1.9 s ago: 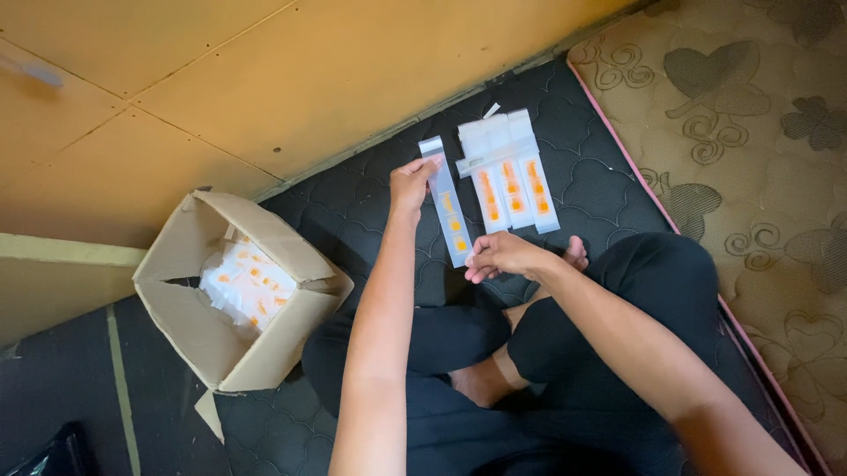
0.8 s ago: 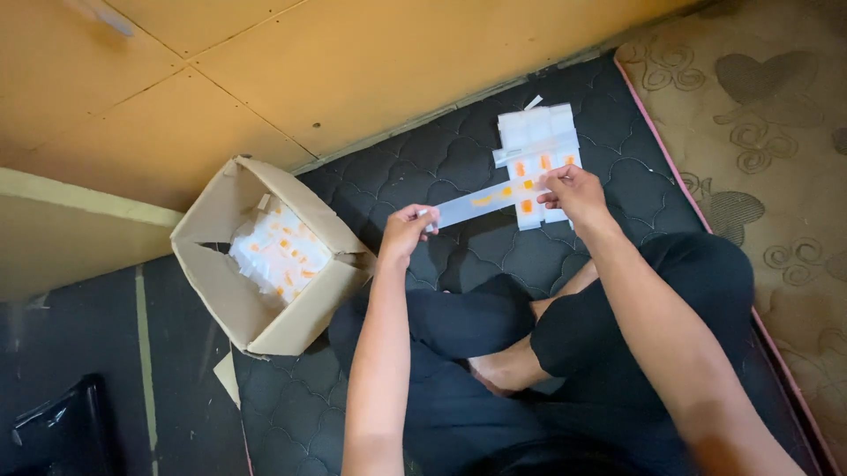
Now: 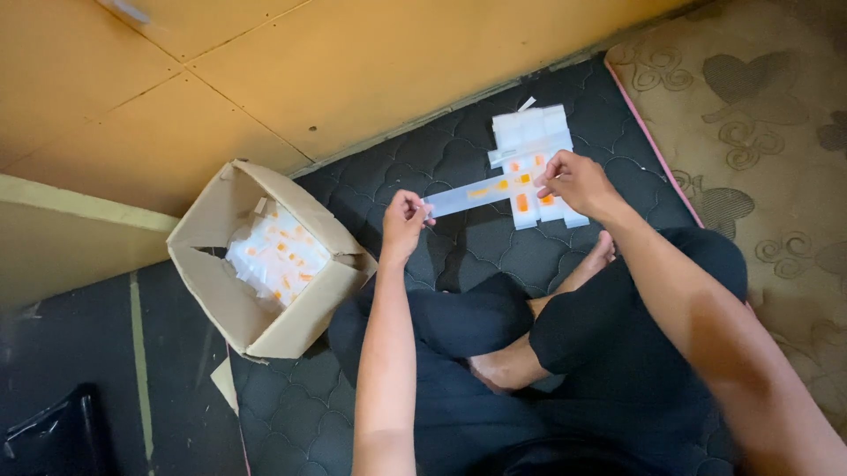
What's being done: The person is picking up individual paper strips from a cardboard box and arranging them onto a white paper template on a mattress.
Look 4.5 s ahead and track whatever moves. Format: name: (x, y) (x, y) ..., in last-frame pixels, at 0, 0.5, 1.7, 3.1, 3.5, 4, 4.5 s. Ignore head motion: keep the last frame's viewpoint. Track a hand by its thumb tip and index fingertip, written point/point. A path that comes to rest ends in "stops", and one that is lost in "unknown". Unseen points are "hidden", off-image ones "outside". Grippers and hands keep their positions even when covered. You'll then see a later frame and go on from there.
translucent strip with orange print: (480, 193) (480, 189) (482, 197) (491, 201) (492, 205) (495, 207) (484, 187)
left hand: (430, 208)/(423, 204) (436, 218)/(434, 199) (431, 209)/(428, 217) (503, 265)/(495, 262) (511, 264)/(502, 261) (511, 267)/(502, 262) (486, 227)/(492, 226)
right hand: (550, 186)/(548, 180) (543, 192)/(537, 168) (548, 184)/(541, 181) (478, 140)/(477, 136) (471, 149)/(470, 147) (476, 149)/(475, 147) (478, 142)/(479, 142)

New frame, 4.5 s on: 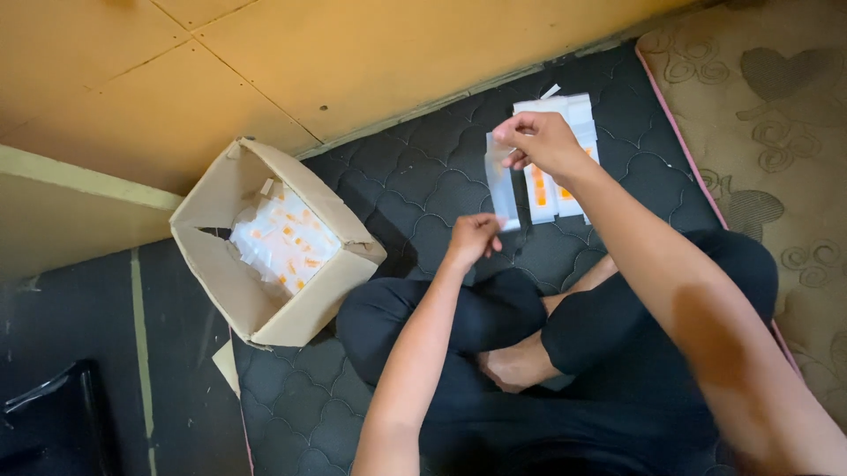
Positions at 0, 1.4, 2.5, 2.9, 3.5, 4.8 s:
translucent strip with orange print: (500, 182) (494, 212) (504, 221) (507, 220) (492, 212) (464, 210)
left hand: (499, 223)/(504, 222) (490, 156)/(471, 133) (499, 210)/(501, 209) (500, 212)/(502, 208) (487, 199)/(486, 197) (454, 187)/(453, 182)
right hand: (499, 135)/(499, 135) (502, 255)/(499, 234) (506, 200)/(511, 201) (520, 189)/(510, 201) (688, 133)/(674, 154) (476, 263)/(476, 257)

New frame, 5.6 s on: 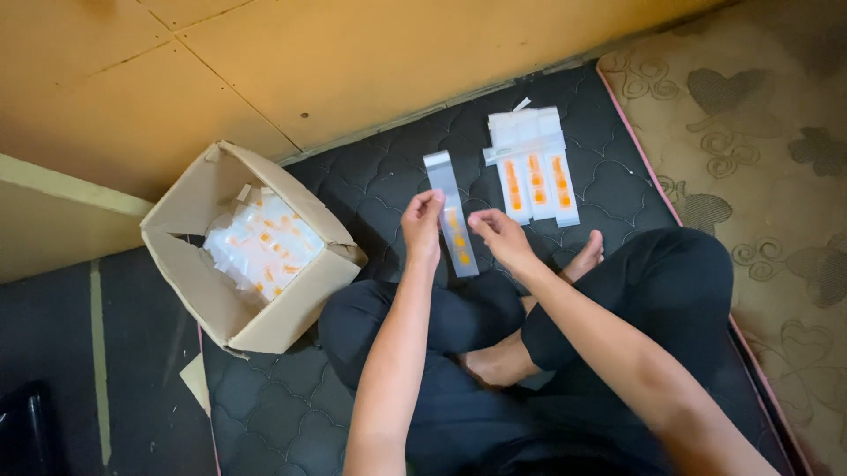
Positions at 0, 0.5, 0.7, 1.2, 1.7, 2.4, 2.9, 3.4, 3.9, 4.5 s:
translucent strip with orange print: (451, 216) (466, 226) (473, 224) (529, 159) (553, 163) (550, 176) (545, 168) stops
left hand: (442, 193)/(440, 190) (448, 184)/(449, 187) (449, 176)/(448, 178) (478, 166)/(479, 162) (533, 161)/(531, 141) (527, 156)/(523, 139) (530, 153)/(527, 135) (530, 154)/(528, 135) (528, 156)/(529, 136) (527, 161)/(525, 142)
right hand: (471, 222)/(473, 219) (475, 217)/(474, 217) (482, 215)/(479, 208) (538, 154)/(538, 147) (572, 156)/(569, 149) (573, 164)/(570, 156) (569, 157)/(568, 149) (561, 155)/(564, 152) (560, 159)/(556, 153) (563, 149)/(563, 164)

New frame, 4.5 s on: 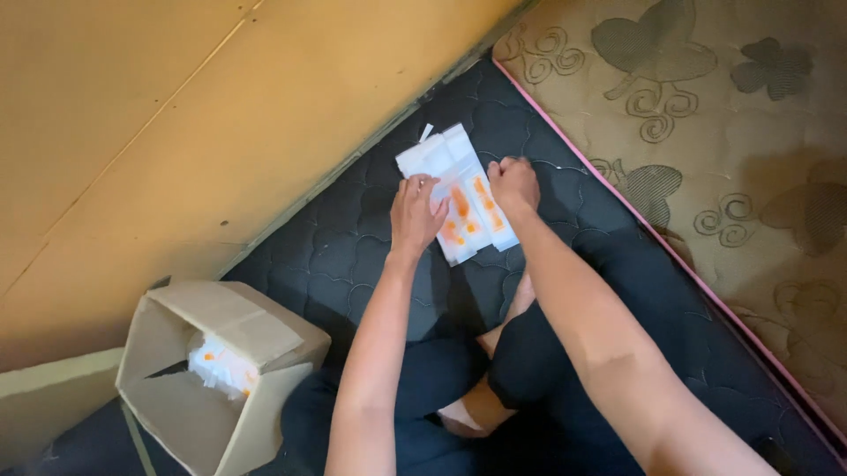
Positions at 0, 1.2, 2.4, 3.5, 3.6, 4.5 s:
translucent strip with orange print: (483, 188) (484, 212) stops
translucent strip with orange print: hidden hidden hidden (214, 394) (187, 396) (173, 405)
left hand: (447, 201)/(438, 183) (187, 435)/(182, 427) (246, 399)/(236, 388) (232, 416)/(222, 409) (219, 426)/(217, 419) (178, 454)/(178, 441)
right hand: (491, 164)/(499, 176) (296, 296)/(296, 293) (236, 360)/(222, 344) (214, 394)/(223, 374) (187, 416)/(203, 399) (166, 413)/(175, 402)

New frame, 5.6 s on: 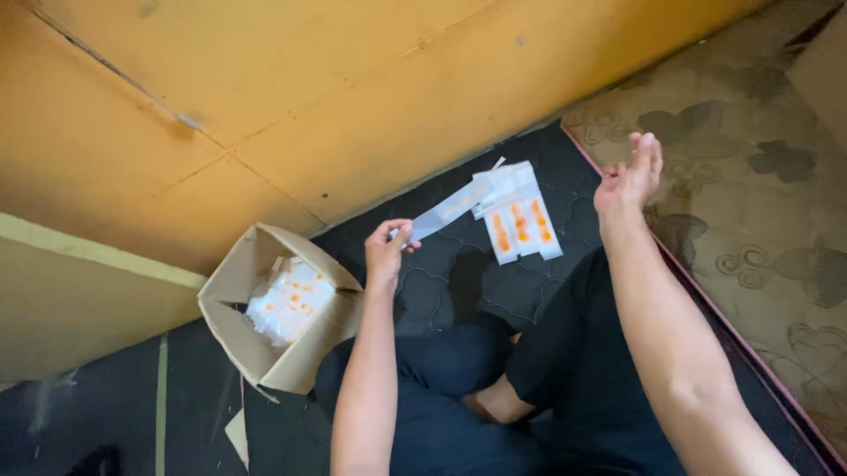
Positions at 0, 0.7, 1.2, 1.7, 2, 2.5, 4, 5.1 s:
translucent strip with orange print: (446, 212) (464, 234) (446, 219) (450, 222) (451, 223) (448, 219) (447, 223) (447, 228)
left hand: (408, 228)/(409, 222) (430, 247)/(431, 243) (398, 237)/(401, 234) (403, 243)/(405, 237) (403, 244)/(392, 238) (397, 236)/(386, 231) (408, 241)/(410, 243) (406, 244)/(408, 245)
right hand: (653, 131)/(658, 136) (447, 227)/(457, 238) (486, 203)/(487, 203) (500, 204)/(497, 202) (504, 205)/(504, 190) (503, 203)/(494, 199) (501, 205)/(496, 204) (501, 210)/(496, 208)

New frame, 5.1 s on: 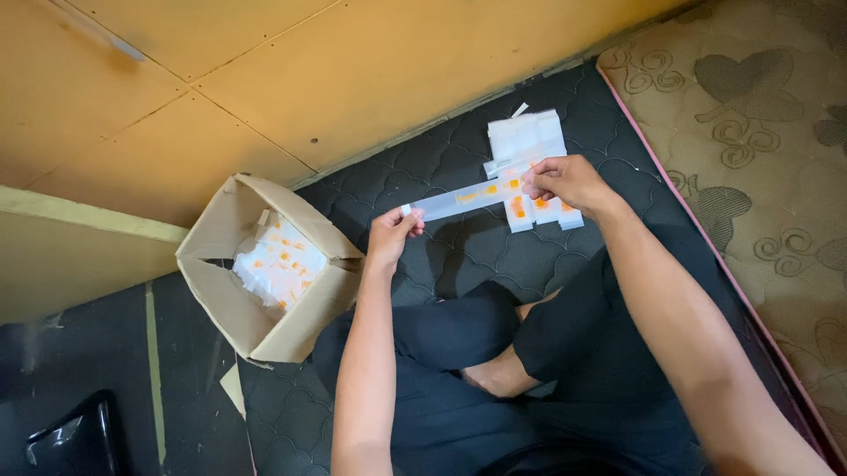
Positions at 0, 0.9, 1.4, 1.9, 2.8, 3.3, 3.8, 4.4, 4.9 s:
translucent strip with orange print: (468, 198) (471, 202) (474, 209) (489, 177) (493, 224) (501, 226) stops
left hand: (419, 215)/(421, 215) (419, 214)/(419, 218) (426, 220)/(426, 222) (435, 213)/(436, 213) (498, 248)/(503, 250) (502, 255)/(506, 258) (504, 258)/(507, 261) (504, 255)/(511, 258) (502, 256)/(516, 260)
right hand: (535, 182)/(529, 178) (538, 190)/(528, 183) (535, 196)/(526, 198) (531, 196)/(521, 191) (487, 213)/(490, 218) (502, 175)/(510, 186) stops

